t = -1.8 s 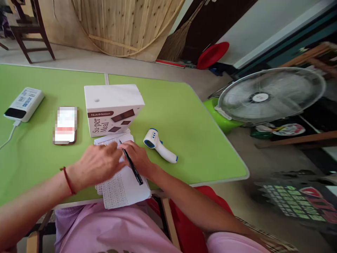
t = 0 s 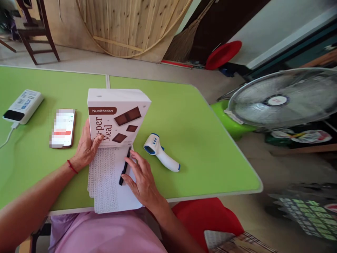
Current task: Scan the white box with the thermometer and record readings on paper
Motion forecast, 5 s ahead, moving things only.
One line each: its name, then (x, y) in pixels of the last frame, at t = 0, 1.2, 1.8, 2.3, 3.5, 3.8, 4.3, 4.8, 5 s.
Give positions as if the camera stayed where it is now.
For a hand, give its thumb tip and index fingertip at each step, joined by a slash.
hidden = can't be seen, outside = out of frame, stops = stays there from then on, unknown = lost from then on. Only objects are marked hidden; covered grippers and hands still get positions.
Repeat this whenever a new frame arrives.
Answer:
white Super Meal box: (117, 118) (119, 120) (123, 120) (125, 119) (117, 117) (117, 117) (117, 117) (117, 112) (116, 113)
white and blue infrared thermometer: (161, 153) (161, 153) (161, 153) (161, 153) (126, 156) (126, 155) (126, 155) (157, 153) (157, 150)
black pen: (125, 166) (123, 174) stops
left hand: (103, 136)/(97, 118) (102, 137)/(97, 117) (103, 140)/(96, 118) (105, 140)/(97, 119) (102, 133)/(97, 118) (102, 134)/(96, 117) (104, 136)/(97, 120) (101, 135)/(91, 113) (102, 137)/(96, 120)
right hand: (123, 175)/(124, 158) (123, 210)/(125, 184) (142, 201)/(131, 187) (148, 186)/(143, 171) (118, 164)/(118, 166) (118, 164)/(118, 168) (118, 164)/(118, 168) (155, 159)/(158, 147) (156, 156)/(158, 145)

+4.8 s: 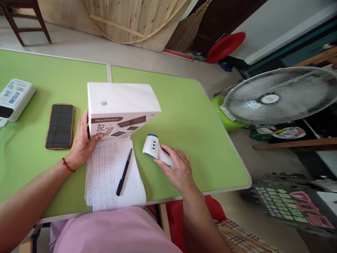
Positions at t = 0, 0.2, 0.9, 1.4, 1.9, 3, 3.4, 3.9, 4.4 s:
black pen: (124, 172) (124, 172) (166, 176) (148, 171) (145, 171) (148, 171) (146, 171) (148, 170) (149, 169)
left hand: (102, 134)/(91, 110) (102, 136)/(95, 117) (112, 152)/(97, 120) (111, 152)/(97, 120) (113, 152)/(98, 120) (111, 151)/(96, 119) (108, 151)/(94, 119) stops
right hand: (155, 158)/(158, 146) (157, 155)/(159, 143) (139, 163)/(139, 163) (124, 159)/(126, 163) (122, 159)/(124, 162) (124, 159)/(127, 162) (124, 158)/(126, 162) (126, 157)/(128, 162) (126, 157)/(130, 162)

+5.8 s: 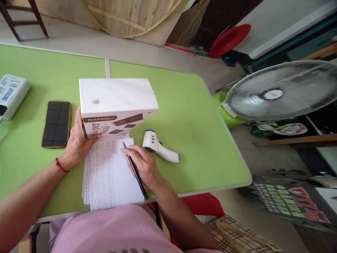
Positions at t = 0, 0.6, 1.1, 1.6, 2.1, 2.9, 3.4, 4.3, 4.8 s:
white Super Meal box: (116, 109) (103, 99) (111, 115) stops
white and blue infrared thermometer: (159, 148) (159, 148) (153, 144) (143, 148) (125, 154) (125, 156) (125, 155) (146, 151) (163, 141)
black pen: (135, 171) (119, 165) (114, 178) stops
left hand: (100, 134)/(84, 106) (97, 134)/(89, 112) stops
right hand: (129, 156)/(118, 151) (129, 160)/(121, 149) (155, 152)/(155, 139) unknown

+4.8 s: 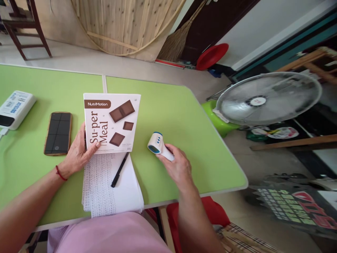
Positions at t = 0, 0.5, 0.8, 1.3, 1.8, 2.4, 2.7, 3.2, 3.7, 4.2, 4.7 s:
white Super Meal box: (111, 123) (112, 122) (117, 123) (120, 119) stops
black pen: (120, 169) (120, 169) (119, 171) (159, 178) (143, 170) (141, 173) (141, 173) (141, 172) (142, 172) (143, 172) (146, 172)
left hand: (99, 143)/(93, 121) (100, 143)/(93, 120) (101, 145)/(90, 120) (104, 147)/(93, 123) (104, 157)/(91, 121) stops
right hand: (158, 152)/(163, 146) (149, 158)/(145, 151) (129, 160)/(120, 159) (138, 168)/(136, 165) (122, 163)/(125, 166) (120, 164)/(122, 168) (120, 164)/(123, 169) (121, 164)/(124, 168) (122, 164)/(125, 167) (122, 163)/(125, 167) (125, 162)/(127, 167)

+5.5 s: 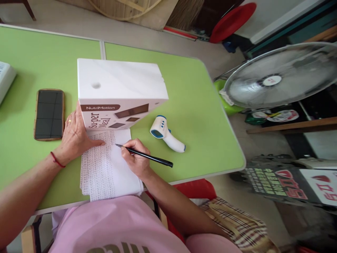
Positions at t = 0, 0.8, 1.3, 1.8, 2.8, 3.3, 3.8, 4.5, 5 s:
white Super Meal box: (120, 95) (120, 95) (120, 95) (121, 94) (113, 101) (114, 101) (111, 102) stops
white and blue infrared thermometer: (166, 135) (166, 135) (166, 135) (166, 135) (166, 135) (166, 135) (163, 130) (126, 148) (124, 146)
left hand: (102, 143)/(88, 105) (103, 143)/(88, 104) (102, 138)/(87, 99) (104, 127)/(86, 95) (102, 132)/(97, 116) (101, 132)/(96, 111) (100, 130)/(95, 118) stops
right hand: (123, 147)/(125, 151) (122, 147)/(125, 151) (138, 149)/(126, 142) (127, 159)/(120, 150) unknown

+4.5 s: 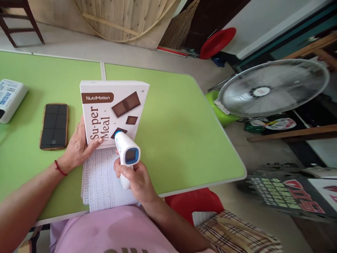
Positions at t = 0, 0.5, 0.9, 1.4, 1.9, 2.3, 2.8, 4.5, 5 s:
white and blue infrared thermometer: (126, 156) (124, 154) (125, 155) (124, 153) (124, 154) (123, 154) (122, 155) (159, 143) (159, 143)
black pen: hidden hidden hidden hidden hidden hidden hidden (147, 160) (175, 164)
right hand: (118, 165)/(118, 165) (115, 165)/(115, 162) (115, 164)/(116, 164) (115, 163)/(114, 161) (114, 163)/(113, 162) (113, 163)/(113, 162) (113, 164)/(112, 161) (149, 154)/(139, 149) (162, 150)/(161, 149)

